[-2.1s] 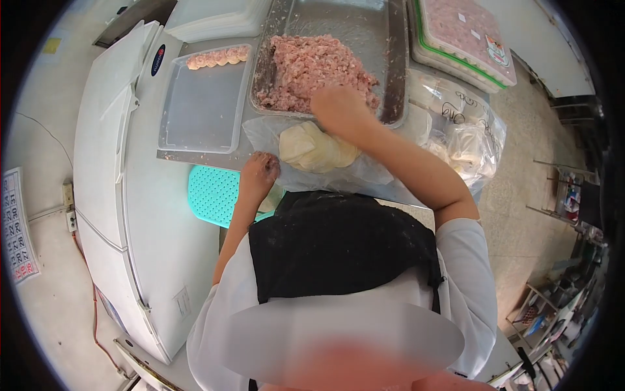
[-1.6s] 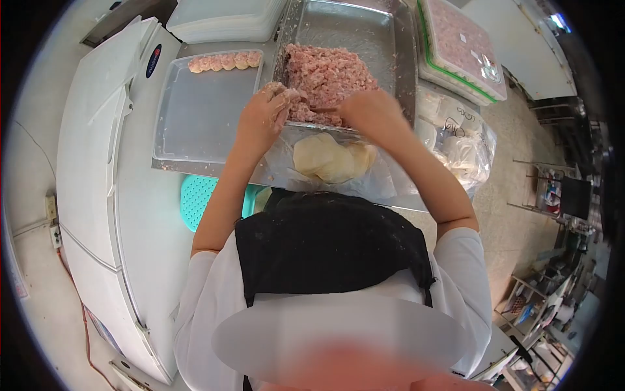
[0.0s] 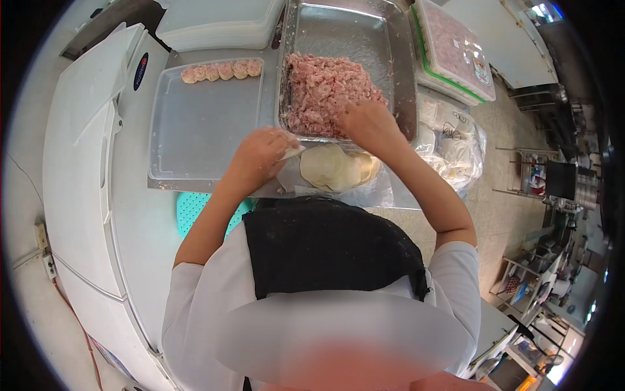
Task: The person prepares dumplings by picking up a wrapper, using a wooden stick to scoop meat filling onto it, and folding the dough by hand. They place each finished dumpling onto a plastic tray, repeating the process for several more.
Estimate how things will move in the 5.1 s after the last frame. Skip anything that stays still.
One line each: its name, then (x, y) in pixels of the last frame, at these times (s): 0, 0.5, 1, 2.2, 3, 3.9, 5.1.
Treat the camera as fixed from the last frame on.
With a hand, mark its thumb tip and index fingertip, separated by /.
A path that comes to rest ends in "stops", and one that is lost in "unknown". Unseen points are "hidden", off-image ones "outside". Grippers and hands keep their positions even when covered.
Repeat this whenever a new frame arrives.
wooden filling stick: (333, 122) (336, 110) hidden (353, 107) (401, 114) (354, 126) (346, 139)
dumpling (round wrapper with meat filling): (290, 152) (228, 100) (307, 159) (314, 94) (368, 112) (325, 115) (171, 78)
left hand: (286, 158)/(291, 150) (240, 106)/(245, 88) (299, 167)/(314, 153) (271, 73)/(315, 70) (376, 130)/(378, 91) (337, 134)/(337, 105) (179, 77)/(163, 60)
right hand: (349, 123)/(351, 120) (350, 126)/(355, 128) (356, 130)/(358, 130) (382, 133)/(381, 121) (426, 133)/(413, 119) (393, 145)/(384, 129) (352, 175)/(355, 163)

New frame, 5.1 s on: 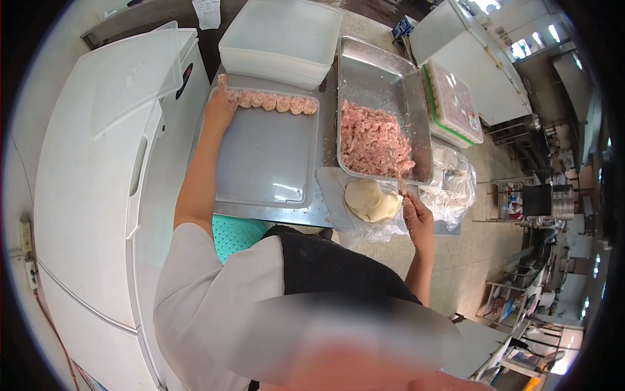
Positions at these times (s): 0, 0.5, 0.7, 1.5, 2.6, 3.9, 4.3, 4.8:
wooden filling stick: (398, 176) (402, 175) (389, 170) hidden (377, 169) (399, 154) (406, 146) (434, 164)
dumpling (round wrapper with meat filling): hidden hidden hidden hidden (380, 197) (393, 140) (402, 143) (436, 157)
left hand: (235, 98)/(222, 75) (264, 110)/(268, 91) (358, 199)/(362, 188) (385, 206)/(389, 198) (370, 203)/(375, 196) (357, 114)/(380, 121) (375, 112)/(394, 119) (425, 162)/(428, 137)
right hand: (404, 202)/(403, 194) (411, 188)/(412, 188) (407, 176)/(411, 178) (407, 173)/(407, 173) (387, 173)/(391, 176) (412, 171)/(411, 165) (427, 174)/(426, 164) (447, 173)/(437, 169)

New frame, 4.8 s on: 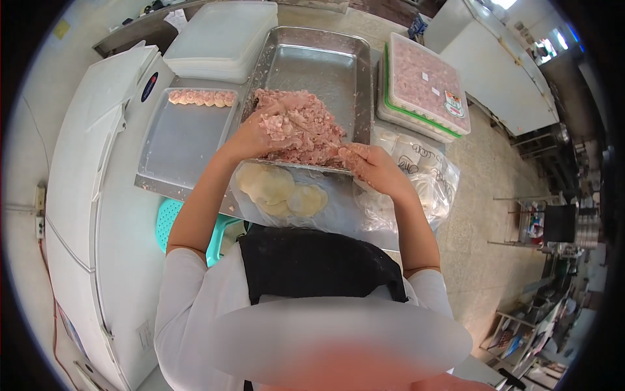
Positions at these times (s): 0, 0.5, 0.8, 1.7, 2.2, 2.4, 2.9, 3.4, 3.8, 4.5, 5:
wooden filling stick: (322, 143) (298, 130) (327, 124) (219, 130) (270, 159) (260, 145) (245, 154) (246, 158) (303, 156) hidden hidden
dumpling (round wrapper with meat filling): (276, 126) (276, 123) (272, 125) (195, 121) (164, 114) (158, 99) (166, 97) stops
dumpling (round wrapper with meat filling): hidden hidden hidden hidden hidden hidden hidden hidden hidden (260, 178) (235, 143)
left hand: (294, 139)/(300, 106) (292, 136)/(286, 125) (286, 135)/(282, 104) (199, 137)/(209, 122) (166, 122)/(164, 107) (160, 105)/(156, 93) (166, 104)/(166, 88) (165, 102)/(162, 89) (168, 112)/(166, 98) (253, 187)/(254, 178) (230, 145)/(232, 140)
right hand: (342, 155)/(336, 151) (333, 144)/(331, 135) (356, 143)/(352, 137) (242, 152)/(245, 137) (268, 172)/(271, 165) (260, 172)/(264, 165) (244, 172)/(247, 166) (245, 176)/(250, 170) (323, 167)/(330, 173) (306, 163)/(308, 163) (302, 146)/(303, 145)

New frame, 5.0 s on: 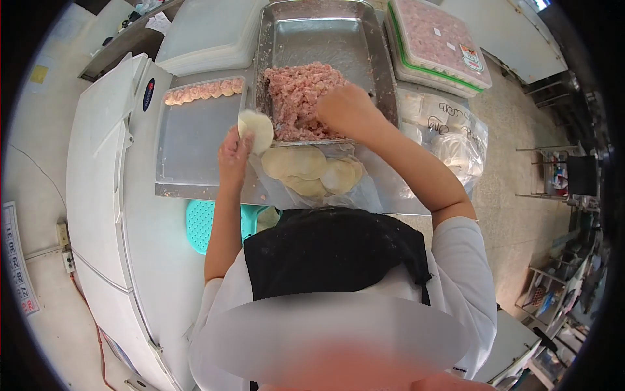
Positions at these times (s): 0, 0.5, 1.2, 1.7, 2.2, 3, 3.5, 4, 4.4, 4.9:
wooden filling stick: hidden hidden (313, 102) (326, 105) (344, 114) (349, 108) (353, 99) (332, 97) (355, 98) (304, 109)
dumpling (round wrapper with meat filling): (255, 130) (267, 95) (285, 86) (300, 101) (297, 107) (308, 104) (295, 99) (299, 105) (297, 110) (274, 111)
left hand: (250, 133)/(251, 128) (256, 94)/(258, 88) (247, 73)/(279, 67) (273, 79)/(303, 76) (275, 87)/(298, 80) (326, 114)/(325, 86) (310, 111)/(303, 89) (318, 115)/(314, 105) (319, 118)/(308, 91) (281, 129)/(278, 101)
right hand: (329, 121)/(330, 119) (312, 134)/(321, 137) (319, 119)/(316, 114) (354, 120)/(352, 111) (370, 123)/(365, 114) (370, 115)/(360, 111) (384, 111)/(381, 104) (369, 119)/(361, 107) (388, 117)/(383, 110) (343, 127)/(341, 111)

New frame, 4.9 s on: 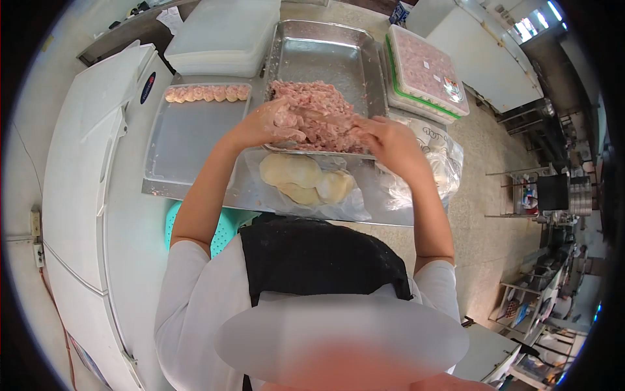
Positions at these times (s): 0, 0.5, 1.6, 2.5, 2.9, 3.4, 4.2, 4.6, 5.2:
wooden filling stick: (324, 117) (309, 132) hidden hidden hidden (305, 100) (368, 113) (339, 130) (358, 122)
dumpling (round wrapper with meat filling): (285, 118) (223, 112) (240, 104) stops
dumpling (round wrapper with meat filling): hidden hidden hidden (277, 172) (252, 157) (289, 97) (317, 109) (328, 122) (309, 114)
left hand: (295, 134)/(293, 109) (224, 125)/(224, 105) (239, 114)/(239, 92) (273, 165)/(275, 161) (248, 149)/(252, 144) (263, 82)/(290, 80) (306, 93)/(312, 84) (336, 133)/(342, 116) (319, 121)/(315, 88)
right hand: (357, 136)/(354, 123) (318, 159)/(322, 147) (334, 148)/(336, 150) (321, 152)/(324, 152) (307, 144)/(313, 147) (317, 127)/(316, 124) (385, 125)/(379, 120) (373, 137)/(362, 128) (383, 139)/(378, 134)

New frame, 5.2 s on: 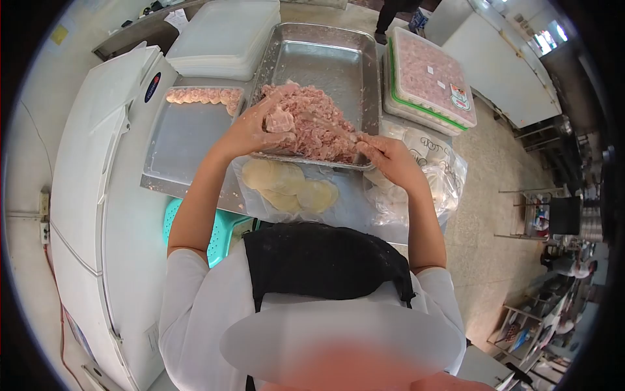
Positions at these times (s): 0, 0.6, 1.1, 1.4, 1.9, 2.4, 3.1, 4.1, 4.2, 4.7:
wooden filling stick: (337, 130) (243, 124) (300, 163) (314, 179) (330, 147) hidden hidden (271, 149) (284, 144) (292, 144)
dumpling (round wrapper with meat filling): (279, 121) (219, 131) (197, 115) (221, 106) stops
round dumpling wrapper: hidden hidden hidden hidden hidden (268, 171) (260, 170) (252, 170) (245, 164) (231, 127)
left hand: (288, 129)/(287, 95) (226, 149)/(231, 124) (200, 127)/(201, 110) (223, 109)/(218, 90) (250, 166)/(253, 152) (269, 179)/(268, 174) (253, 171)/(255, 167) (247, 165)/(256, 161) (237, 158)/(245, 154) (223, 124)/(224, 113)
right hand: (363, 149)/(359, 143) (269, 158)/(274, 139) (304, 195)/(311, 187) (314, 209)/(315, 204) (343, 159)/(348, 162) (333, 150)/(337, 151) (297, 138)/(302, 140) (300, 149)/(304, 150) (305, 140)/(308, 141) (306, 145)/(309, 149)

